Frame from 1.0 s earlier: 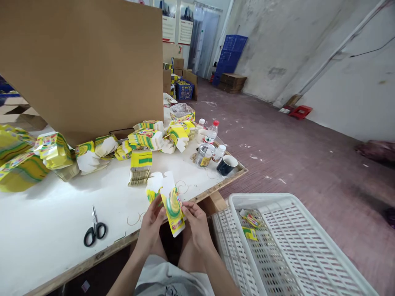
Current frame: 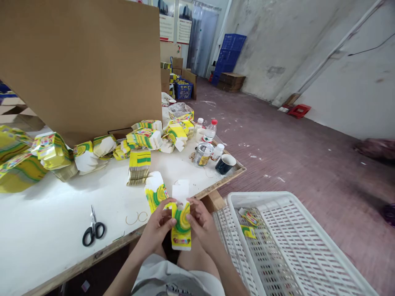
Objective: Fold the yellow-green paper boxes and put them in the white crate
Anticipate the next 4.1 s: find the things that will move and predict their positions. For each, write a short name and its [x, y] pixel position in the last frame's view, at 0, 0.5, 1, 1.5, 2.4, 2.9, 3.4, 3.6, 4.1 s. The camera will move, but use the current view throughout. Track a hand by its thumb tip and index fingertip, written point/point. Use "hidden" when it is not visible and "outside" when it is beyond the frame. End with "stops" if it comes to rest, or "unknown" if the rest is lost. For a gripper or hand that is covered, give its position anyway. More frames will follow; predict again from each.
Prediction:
yellow-green paper box: [181, 223] [182, 230] [183, 230] [187, 232] [260, 260] stops
yellow-green paper box: [156, 195] [156, 195] [156, 195] [156, 195] [166, 212] [168, 219] [178, 227] [181, 238] [179, 230]
left hand: [177, 219]/[175, 203] [181, 224]/[181, 206] [182, 224]/[183, 203] [189, 226]/[188, 209] [164, 205]/[169, 199] [168, 209]/[172, 206] [177, 220]/[173, 202] [180, 227]/[179, 209] [179, 221]/[180, 205]

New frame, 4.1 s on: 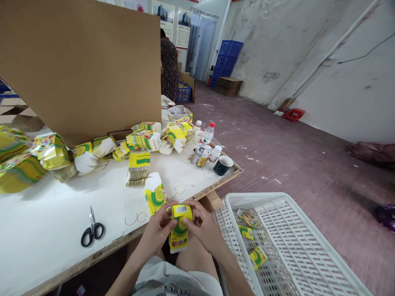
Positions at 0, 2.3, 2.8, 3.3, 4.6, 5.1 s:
yellow-green paper box: [180, 226] [245, 228] stops
yellow-green paper box: [156, 195] [171, 209] [173, 213] [178, 222] [181, 230] [213, 231]
left hand: [179, 220]/[179, 204] [163, 203]/[164, 193] [171, 206]/[171, 203] [175, 217]/[174, 202] [182, 223]/[182, 206] [171, 217]/[168, 200]
right hand: [186, 217]/[184, 204] [181, 209]/[180, 206] [175, 214]/[177, 215] [184, 212]/[184, 201] [185, 213]/[182, 204] [205, 205]/[204, 198]

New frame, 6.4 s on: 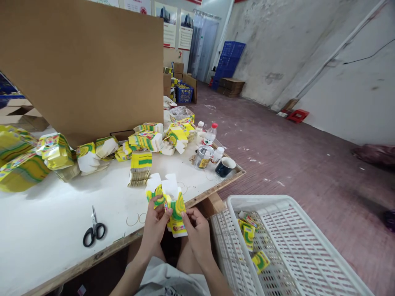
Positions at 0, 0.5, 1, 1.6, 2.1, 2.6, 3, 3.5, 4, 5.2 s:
yellow-green paper box: [176, 212] [182, 231] [181, 224] [181, 227] [196, 232] [250, 240] stops
yellow-green paper box: [154, 192] [154, 192] [154, 192] [154, 192] [154, 192] [159, 199] [170, 202] [171, 211] [178, 216] [183, 228]
left hand: [172, 207]/[165, 197] [178, 222]/[176, 206] [179, 219]/[179, 204] [179, 218]/[179, 202] [195, 226]/[194, 210] [169, 218]/[169, 202] [159, 203]/[159, 194] [168, 205]/[171, 204] [176, 211]/[169, 195] [182, 222]/[184, 204]
right hand: [181, 212]/[181, 215] [187, 211]/[186, 210] [190, 208]/[187, 201] [184, 216]/[183, 203] [201, 213]/[198, 208] [182, 204]/[180, 202] [181, 203]/[180, 201] [177, 213]/[177, 212] unknown

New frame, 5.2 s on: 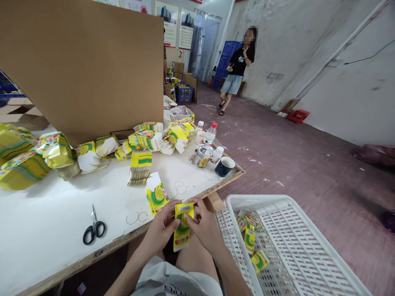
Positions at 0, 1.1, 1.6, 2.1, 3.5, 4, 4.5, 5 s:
yellow-green paper box: [156, 195] [161, 194] [173, 211] [179, 212] [191, 234] [198, 233] [236, 240] [276, 248]
yellow-green paper box: hidden hidden [156, 195] [156, 195] [156, 195] [156, 195] [158, 197] [176, 204]
left hand: [182, 220]/[183, 203] [168, 211]/[165, 197] [168, 203]/[173, 202] [176, 208]/[167, 192] [192, 228]/[194, 208] [194, 225]/[194, 204] [159, 215]/[164, 203] [167, 226]/[178, 218]
right hand: [187, 215]/[186, 203] [175, 199]/[176, 195] [181, 213]/[180, 211] [185, 214]/[188, 202] [194, 222]/[196, 210] [207, 219]/[206, 207] [207, 212]/[206, 209] [186, 209]/[179, 214]

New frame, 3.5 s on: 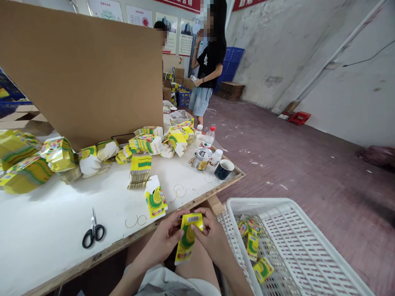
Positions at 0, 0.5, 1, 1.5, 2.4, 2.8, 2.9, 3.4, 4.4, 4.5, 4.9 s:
yellow-green paper box: [188, 237] [195, 236] [233, 243] [275, 251] [275, 251] [275, 251] [275, 251] [275, 251] [275, 251] [275, 251] hidden
yellow-green paper box: [156, 199] [156, 199] [156, 200] [173, 206] [177, 222] [182, 231] [183, 238] [176, 241] [185, 242] [187, 245] [251, 222]
left hand: [188, 231]/[191, 211] [191, 228]/[191, 207] [157, 219]/[163, 206] [165, 229]/[175, 221] [175, 217]/[174, 207] [180, 226]/[179, 211] [180, 231]/[181, 219] [177, 238]/[181, 213] [188, 235]/[188, 214] [189, 233]/[190, 216] [170, 219]/[169, 199]
right hand: [192, 225]/[193, 213] [203, 222]/[203, 210] [205, 215]/[204, 212] [183, 212]/[176, 217] [182, 223]/[181, 223] [189, 224]/[189, 206] [190, 225]/[189, 209] [194, 216]/[193, 209] [191, 223]/[189, 214] [193, 223]/[189, 216] [241, 217]/[242, 210]

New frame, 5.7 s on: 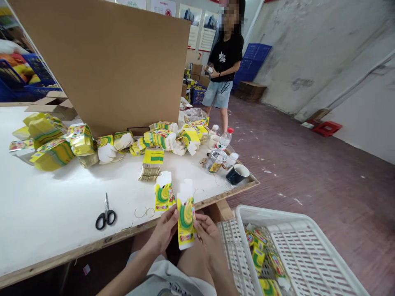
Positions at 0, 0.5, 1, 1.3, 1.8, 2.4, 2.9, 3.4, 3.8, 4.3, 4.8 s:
yellow-green paper box: [186, 218] [187, 220] [193, 243] [194, 242] [191, 234] [203, 233] hidden hidden hidden hidden hidden
yellow-green paper box: [164, 194] [164, 194] [164, 194] [164, 194] [164, 194] [164, 194] [165, 194] [186, 209] [182, 220] [187, 229] [188, 236]
left hand: [179, 212]/[184, 205] [185, 211]/[185, 204] [192, 238]/[192, 217] [194, 238]/[195, 213] [190, 232]/[194, 208] [189, 227]/[192, 205] [161, 211]/[170, 206] [175, 217]/[176, 200] [180, 212]/[186, 210] [186, 223]/[185, 208] [187, 228]/[190, 209]
right hand: [194, 220]/[194, 216] [192, 221]/[191, 222] [202, 221]/[200, 225] [208, 218]/[205, 211] [193, 222]/[194, 211] [211, 218]/[209, 212] [209, 215]/[208, 213] [194, 216]/[193, 212] [188, 221]/[187, 220] [195, 221]/[196, 207] [205, 214]/[203, 212]

